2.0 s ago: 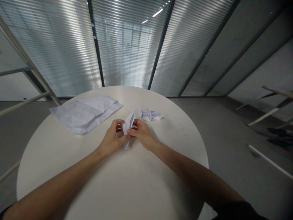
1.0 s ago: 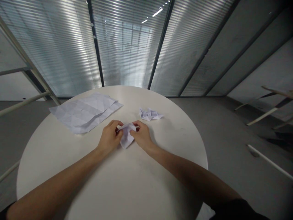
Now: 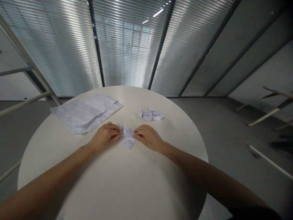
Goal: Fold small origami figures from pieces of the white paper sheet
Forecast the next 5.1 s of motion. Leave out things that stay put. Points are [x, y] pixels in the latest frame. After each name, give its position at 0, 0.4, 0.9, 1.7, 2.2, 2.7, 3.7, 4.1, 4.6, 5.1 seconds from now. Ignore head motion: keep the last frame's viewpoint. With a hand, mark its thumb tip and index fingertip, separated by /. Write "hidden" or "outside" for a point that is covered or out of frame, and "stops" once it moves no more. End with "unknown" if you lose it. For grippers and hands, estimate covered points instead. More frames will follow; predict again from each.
small white origami boat: [128, 138] [128, 137] [129, 137] [128, 133] [129, 133] [129, 134] [127, 140] [128, 138] [132, 132] [127, 129]
left hand: [122, 136]/[120, 139] [122, 133]/[125, 130] [122, 134]/[125, 129] [122, 139]/[124, 139] [123, 136]/[123, 132] [122, 135]/[121, 133] [124, 142]/[120, 140] [127, 144]/[122, 135] [125, 135]/[123, 131] [130, 138]/[123, 133]
right hand: [133, 136]/[134, 138] [132, 132]/[134, 129] [133, 135]/[132, 129] [136, 135]/[134, 136] [134, 134]/[131, 128] [134, 135]/[133, 130] [133, 141]/[129, 141] [130, 140]/[128, 132] [131, 135]/[131, 134] [125, 135]/[128, 129]

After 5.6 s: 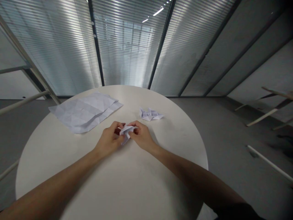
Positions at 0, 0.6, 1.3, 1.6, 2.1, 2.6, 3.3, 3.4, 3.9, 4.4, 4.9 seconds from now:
small white origami boat: [127, 133] [127, 137] [127, 138] [127, 138] [125, 133] [127, 133] [128, 136] [128, 135] [128, 139] [128, 138] [127, 135]
left hand: [124, 135]/[123, 130] [122, 140]/[123, 140] [123, 134]/[128, 131] [124, 134]/[128, 130] [124, 132]/[122, 131] [124, 131]/[121, 129] [125, 140]/[126, 143] [126, 139]/[126, 140] [125, 137]/[123, 138] [124, 140]/[122, 141] [124, 137]/[124, 137]
right hand: [129, 133]/[128, 128] [131, 141]/[131, 141] [130, 134]/[135, 133] [131, 136]/[131, 132] [128, 134]/[130, 135] [128, 133]/[130, 126] [133, 139]/[129, 140] [132, 137]/[129, 137] [132, 136]/[132, 137] [133, 145]/[129, 140] [128, 137]/[128, 135]

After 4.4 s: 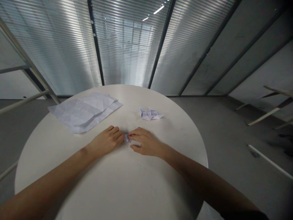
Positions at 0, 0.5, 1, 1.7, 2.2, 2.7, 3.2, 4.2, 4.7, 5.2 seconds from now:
small white origami boat: [127, 138] [126, 135] [127, 136] [126, 134] [125, 127] [122, 125] [126, 130] [144, 123] [152, 120] [155, 122]
left hand: [123, 141]/[121, 141] [123, 137]/[123, 137] [124, 137]/[122, 138] [125, 135]/[124, 138] [113, 123]/[113, 125] [110, 121]/[108, 123] [115, 125]/[114, 126] [112, 124]/[111, 124] [108, 121]/[108, 121] [85, 125]/[84, 115]
right hand: [132, 145]/[128, 140] [127, 137]/[127, 135] [129, 137]/[128, 138] [127, 135]/[129, 137] [138, 124]/[140, 126] [144, 122]/[145, 123] [136, 127]/[137, 128] [153, 122]/[154, 123] [161, 119]/[162, 119] [163, 116]/[164, 116]

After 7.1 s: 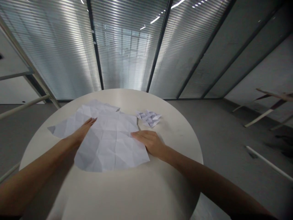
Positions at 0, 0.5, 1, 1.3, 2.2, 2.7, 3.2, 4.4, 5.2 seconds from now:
creased white paper sheet: [113, 142] [121, 159] [123, 138] [123, 134] [126, 137] [122, 133] [124, 139] [124, 134] [126, 134]
stack of creased white paper sheets: [78, 120] [84, 120] stops
left hand: [103, 127]/[104, 120] [98, 157]/[112, 144] [104, 141]/[105, 133] [106, 137]/[103, 122] [117, 151]/[121, 130] [117, 149]/[121, 147] [106, 147]/[111, 144] [115, 144]/[118, 128] [117, 145]/[113, 122]
right hand: [138, 142]/[130, 136] [143, 157]/[137, 155] [145, 140]/[142, 129] [143, 134]/[149, 119] [136, 159]/[133, 134] [129, 169]/[132, 141] [141, 153]/[132, 138] [134, 140]/[130, 130] [123, 131]/[120, 121]

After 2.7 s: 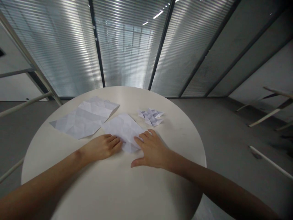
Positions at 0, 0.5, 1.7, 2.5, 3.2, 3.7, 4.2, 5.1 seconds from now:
creased white paper sheet: [125, 131] [126, 137] [126, 132] [129, 132] [124, 132] [123, 129] [123, 128] [122, 135]
left hand: [119, 147]/[123, 145] [108, 145]/[113, 142] [117, 142]/[119, 126] [119, 143]/[114, 120] [119, 149]/[122, 143] [118, 145]/[118, 146] [117, 143]/[124, 142] [119, 168]/[131, 155]
right hand: [131, 168]/[134, 140] [143, 152]/[134, 136] [136, 138]/[132, 128] [125, 129]/[122, 119] [138, 145]/[136, 146] [136, 140]/[136, 141] [132, 137]/[129, 133] [134, 144]/[139, 135]

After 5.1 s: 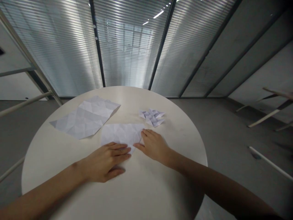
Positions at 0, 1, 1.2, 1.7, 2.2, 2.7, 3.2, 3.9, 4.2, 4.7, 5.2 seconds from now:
creased white paper sheet: [124, 136] [127, 136] [127, 136] [127, 137] [126, 136] [126, 136] [127, 136] [126, 136] [126, 138] [127, 126] [127, 131]
left hand: [121, 169]/[133, 156] [117, 138]/[119, 139] [122, 143]/[119, 141] [123, 138]/[120, 138] [119, 133]/[124, 122] [116, 140]/[120, 138] [114, 137]/[113, 139] [117, 134]/[122, 123] [117, 139]/[119, 128] [116, 124]/[114, 128] [116, 135]/[119, 133]
right hand: [136, 145]/[141, 136] [132, 146]/[136, 137] [132, 146]/[136, 138] [133, 134]/[133, 129] [133, 133]/[128, 123] [138, 142]/[132, 136] [141, 138]/[143, 138] [134, 137]/[130, 122] [134, 137]/[134, 131] [137, 125]/[137, 128] [138, 136]/[135, 133]

